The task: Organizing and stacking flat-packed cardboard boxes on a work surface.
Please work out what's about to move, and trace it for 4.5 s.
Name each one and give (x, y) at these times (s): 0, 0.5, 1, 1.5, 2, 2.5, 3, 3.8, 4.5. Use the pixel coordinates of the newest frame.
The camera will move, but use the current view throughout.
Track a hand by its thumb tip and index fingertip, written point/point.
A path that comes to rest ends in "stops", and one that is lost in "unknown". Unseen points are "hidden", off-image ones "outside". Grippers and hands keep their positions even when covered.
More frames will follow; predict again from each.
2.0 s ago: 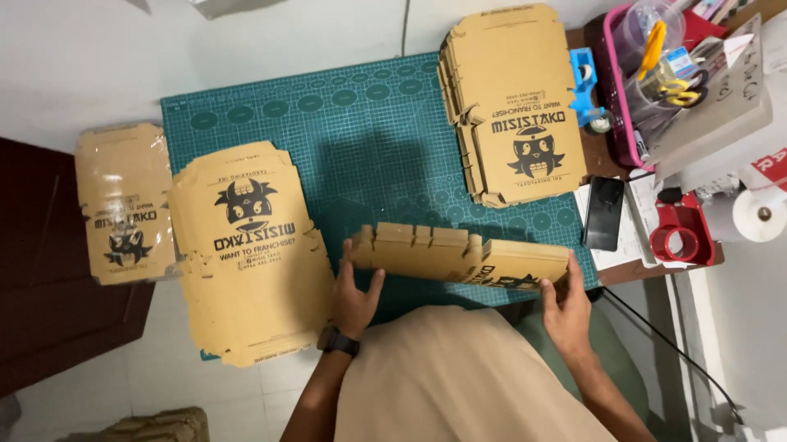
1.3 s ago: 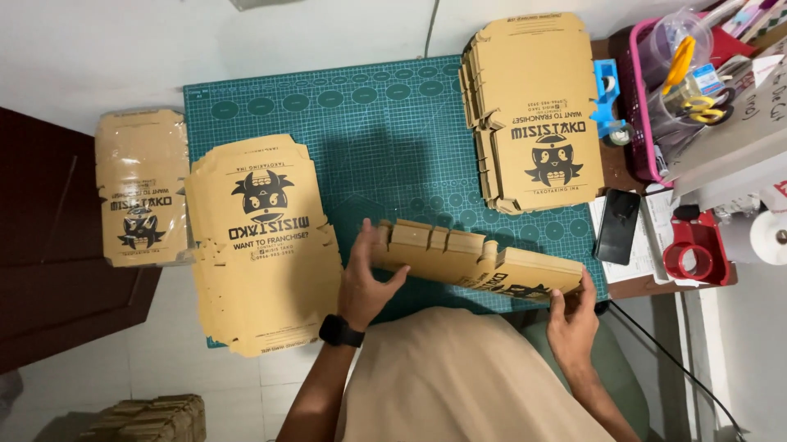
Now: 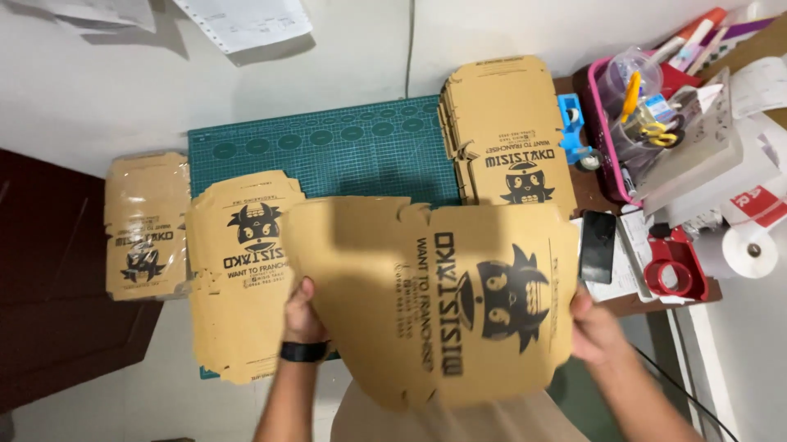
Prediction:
bundle of flat printed cardboard boxes: (433, 295) (461, 317) (470, 366) (469, 394) (479, 427) outside (479, 441) (467, 402) (454, 351)
left hand: (312, 281)/(327, 259) (358, 290)/(376, 271) (466, 323)/(436, 315) (454, 329)/(424, 325) (459, 369)/(432, 351) (455, 393)/(432, 370) (453, 385)/(485, 328) (445, 344)/(480, 303) (433, 291)/(469, 261)
right hand: (581, 306)/(532, 280) (571, 340)/(527, 307) (498, 441)/(468, 370) outside/(503, 361) outside/(511, 399) outside/(522, 413) outside (539, 427)/(549, 404) (530, 432)/(529, 370)

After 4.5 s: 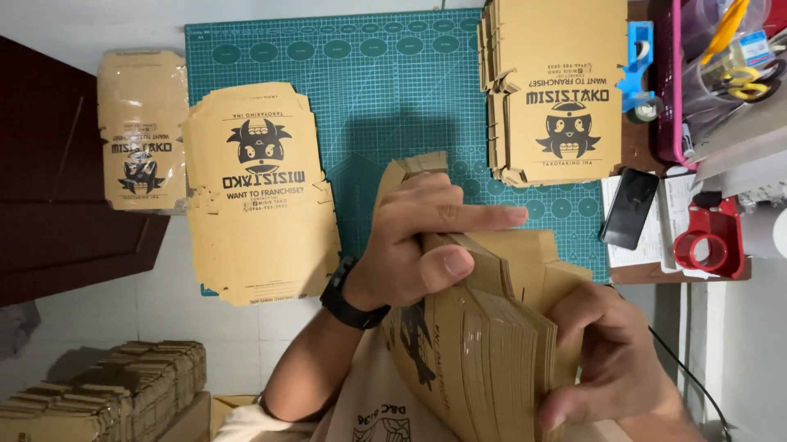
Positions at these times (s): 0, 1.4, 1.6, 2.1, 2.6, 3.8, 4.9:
bundle of flat printed cardboard boxes: (477, 322) (483, 357) (486, 358) (488, 353) (488, 357) (483, 343) (484, 348)
left hand: (463, 252)/(511, 218) (472, 286)/(517, 245) (473, 288)/(520, 247) (473, 296)/(521, 249) (482, 289)/(525, 246) (481, 277)/(519, 241) (484, 279)/(524, 242)
right hand: (553, 420)/(559, 350) outside/(568, 382) outside/(573, 380) (558, 397)/(576, 367) outside/(567, 383) (549, 395)/(598, 342) (539, 425)/(560, 369)

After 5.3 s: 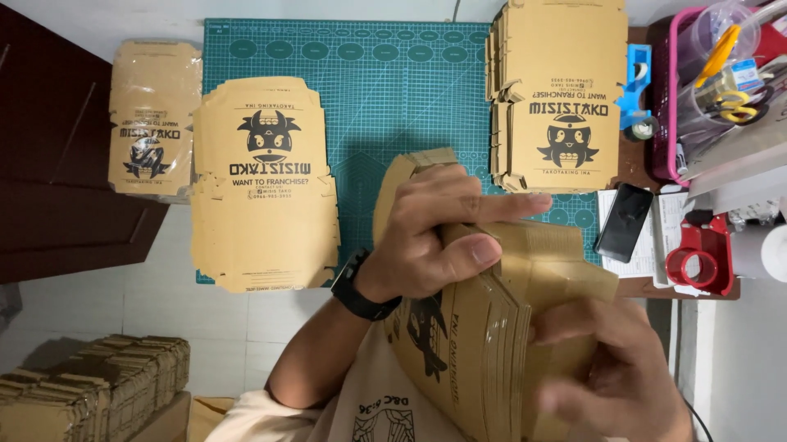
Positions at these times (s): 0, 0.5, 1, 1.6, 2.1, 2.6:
right hand: (524, 392)/(540, 348) (530, 399)/(549, 345) (510, 413)/(543, 341) (523, 395)/(547, 344) (526, 381)/(549, 343) (511, 406)/(540, 342)

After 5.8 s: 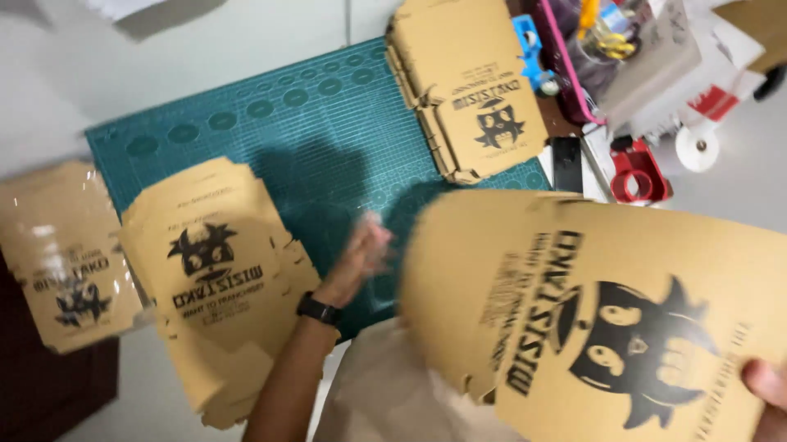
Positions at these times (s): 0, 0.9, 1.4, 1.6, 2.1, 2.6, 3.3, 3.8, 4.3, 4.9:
bundle of flat printed cardboard boxes: hidden (434, 239) (435, 233) (435, 242) (521, 220) (538, 159) (482, 81) (479, 72) stops
bundle of flat printed cardboard boxes: (224, 289) (224, 289) (224, 289) (224, 289) (224, 289) (224, 289) (224, 289) (224, 289) (233, 297) (231, 310)
left hand: (363, 228)/(377, 227) (363, 263)/(342, 246) (397, 258)/(358, 234) (469, 259)/(421, 198) (523, 250)/(492, 250) (520, 169)/(495, 164) (479, 76)/(460, 101) (393, 192)/(381, 188) (268, 368)/(252, 378) (263, 387)/(263, 401)

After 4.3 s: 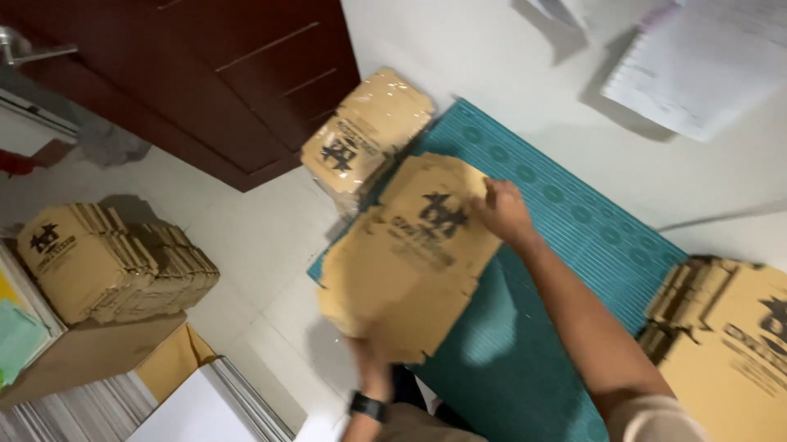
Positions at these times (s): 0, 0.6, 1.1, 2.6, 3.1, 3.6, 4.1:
bundle of flat printed cardboard boxes: (408, 258) (400, 262) (406, 256) outside (608, 433) outside outside
left hand: (375, 318)/(357, 308) (358, 323)/(337, 325) (369, 310)/(347, 314) (553, 426)/(552, 384) (570, 431)/(548, 349) (561, 435)/(557, 376) (557, 437)/(546, 366)
right hand: (471, 199)/(485, 181) (453, 211)/(472, 223) (454, 195)/(474, 194) outside outside outside outside

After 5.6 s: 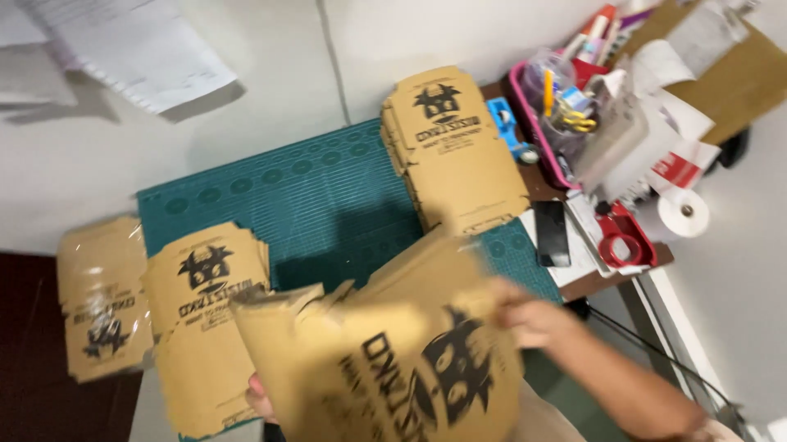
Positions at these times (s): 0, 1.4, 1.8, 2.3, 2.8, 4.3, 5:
bundle of flat printed cardboard boxes: (387, 356) (433, 393) (427, 407) (440, 422) (444, 430) (431, 399) (432, 395)
left hand: (263, 395)/(263, 358) (377, 310)/(385, 327) (368, 329)/(381, 344) (374, 348)/(392, 357) (375, 356)/(395, 363) (364, 319)/(384, 340) (354, 322)/(413, 294)
right hand: (501, 321)/(486, 294) (512, 433)/(455, 397) (513, 437)/(457, 371) outside/(466, 391) outside/(467, 403) (500, 418)/(463, 341) outside/(499, 400)

